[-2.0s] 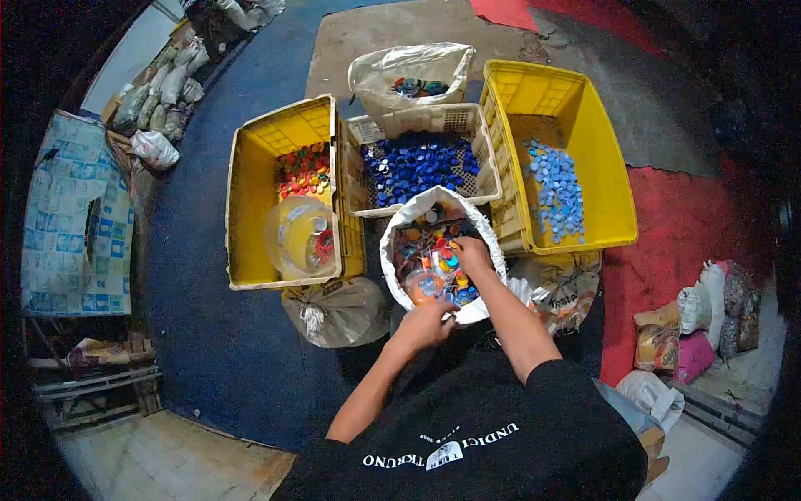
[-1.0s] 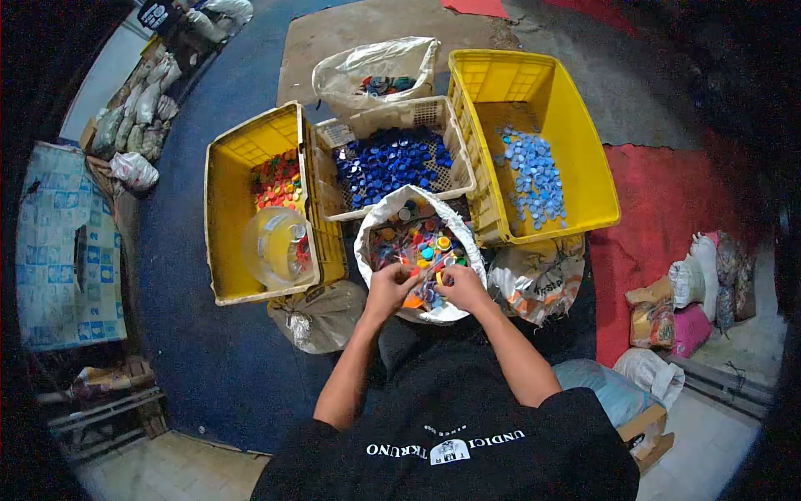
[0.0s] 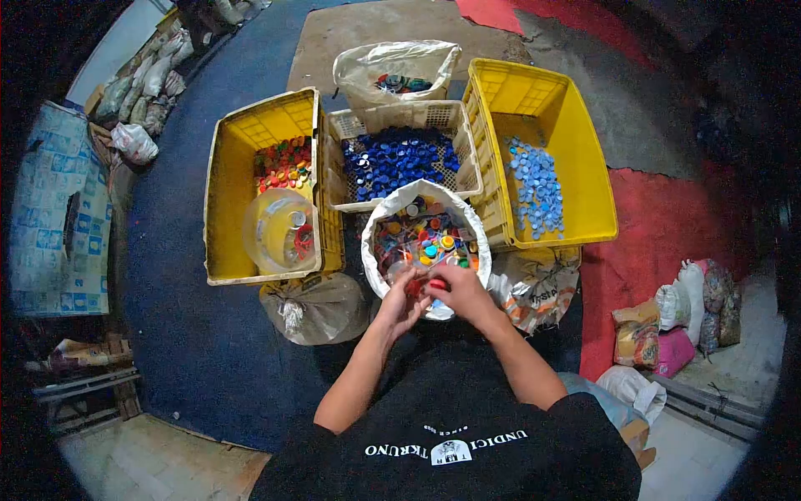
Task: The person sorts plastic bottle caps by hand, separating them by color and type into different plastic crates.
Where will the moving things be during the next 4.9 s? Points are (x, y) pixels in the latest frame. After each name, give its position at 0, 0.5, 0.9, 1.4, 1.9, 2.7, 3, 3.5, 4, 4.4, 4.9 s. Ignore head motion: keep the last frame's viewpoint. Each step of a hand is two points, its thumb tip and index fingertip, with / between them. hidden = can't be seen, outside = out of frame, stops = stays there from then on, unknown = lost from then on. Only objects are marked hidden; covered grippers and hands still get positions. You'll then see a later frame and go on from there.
bunch of red bottle caps: (416, 288) (394, 289) (379, 292) (422, 280) (418, 283) (392, 285) (422, 276) (415, 275) hidden hidden hidden
left hand: (408, 271)/(420, 274) (389, 273)/(400, 274) (372, 278)/(387, 275) (416, 263)/(432, 262) (411, 266)/(427, 266) (380, 281)/(397, 267) (418, 273)/(426, 260) (406, 262)/(420, 266) (263, 207)/(275, 202) (395, 278)/(396, 269) (417, 320)/(403, 323)
right hand: (427, 291)/(434, 273) (447, 231)/(455, 231) (441, 233)/(446, 232) (456, 263)/(454, 260) (429, 293)/(430, 283) (429, 232)/(434, 228) (441, 269)/(438, 264) (431, 271)/(426, 266) (336, 200)/(340, 178) (448, 246)/(451, 238) (417, 289)/(416, 272)

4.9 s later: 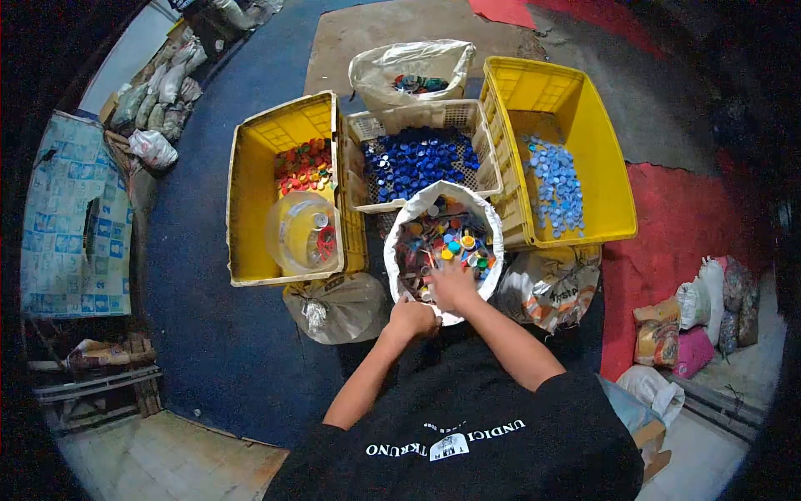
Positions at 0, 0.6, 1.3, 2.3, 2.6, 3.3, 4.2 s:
light blue bottle cap: hidden hidden hidden hidden (436, 257) (420, 275) (424, 283)
left hand: (437, 320)/(424, 323) (443, 266)/(437, 255) (439, 301)/(435, 294) (445, 255)/(441, 246) (438, 262)/(432, 258) (421, 281)/(416, 271) (426, 290)/(422, 280)
right hand: (438, 289)/(437, 273) (451, 306)/(454, 286) (443, 259)/(447, 258) (485, 255)/(479, 255) (456, 242)/(452, 241) (458, 238)/(456, 235) (453, 235)/(457, 226)

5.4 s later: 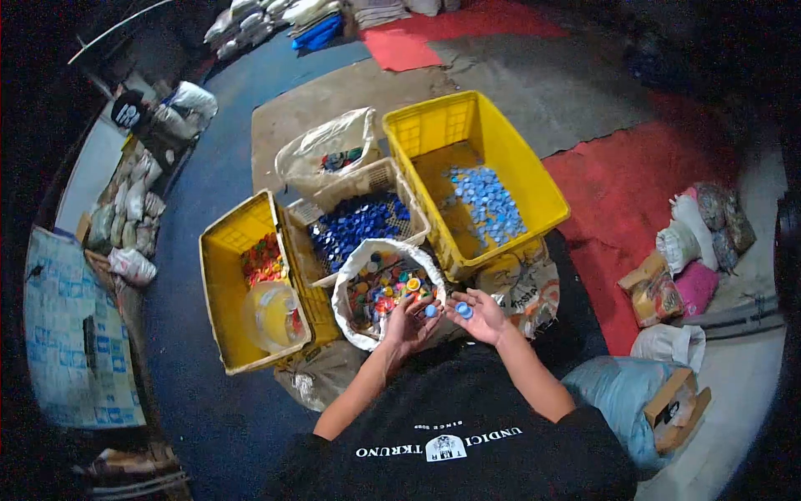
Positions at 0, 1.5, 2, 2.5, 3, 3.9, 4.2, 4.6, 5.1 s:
bunch of yellow bottle caps: hidden hidden hidden hidden hidden (387, 303) (381, 319) (355, 350) (369, 333)
left hand: (412, 295)/(431, 297) (418, 358)/(416, 354) (384, 303)/(380, 293) (378, 292)/(376, 277) (394, 327)/(384, 311) (372, 294)/(387, 293) (368, 302)/(383, 299) (339, 339)/(350, 333) (349, 321)/(363, 313)
right hand: (471, 289)/(456, 295) (373, 282)/(380, 263) (396, 329)/(399, 321) (388, 337)/(388, 320) (387, 266)/(389, 262) (395, 300)/(394, 290) (397, 287)/(393, 280) (391, 260)/(392, 257) (373, 298)/(369, 292)

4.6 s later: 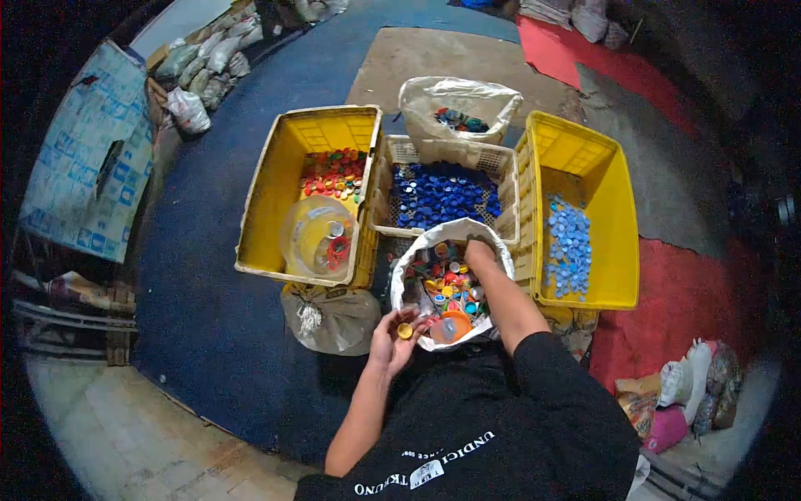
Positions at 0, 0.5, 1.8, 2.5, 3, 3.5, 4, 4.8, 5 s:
bunch of yellow bottle caps: (405, 331) (426, 319) (447, 314) (430, 317) hidden hidden hidden hidden hidden
clear plastic piece with orange lid: (452, 327) (452, 327) (452, 327) (452, 327) (452, 327) (440, 331) (456, 324) (472, 274) (472, 274)
left hand: (394, 310)/(411, 310) (412, 296)/(431, 296) (436, 293)/(453, 297) (425, 306)/(436, 306) (317, 211)/(327, 209) (430, 361)/(435, 349) (423, 357)/(428, 355) (438, 363)/(431, 360) (444, 329)/(432, 329)
right hand: (469, 250)/(471, 248) (453, 288)/(451, 280) (468, 310)/(466, 304) (444, 320)/(443, 305) (404, 249)/(409, 228) (447, 329)/(452, 315) (460, 314)/(463, 302) (457, 322)/(452, 310) (471, 311)/(468, 302)

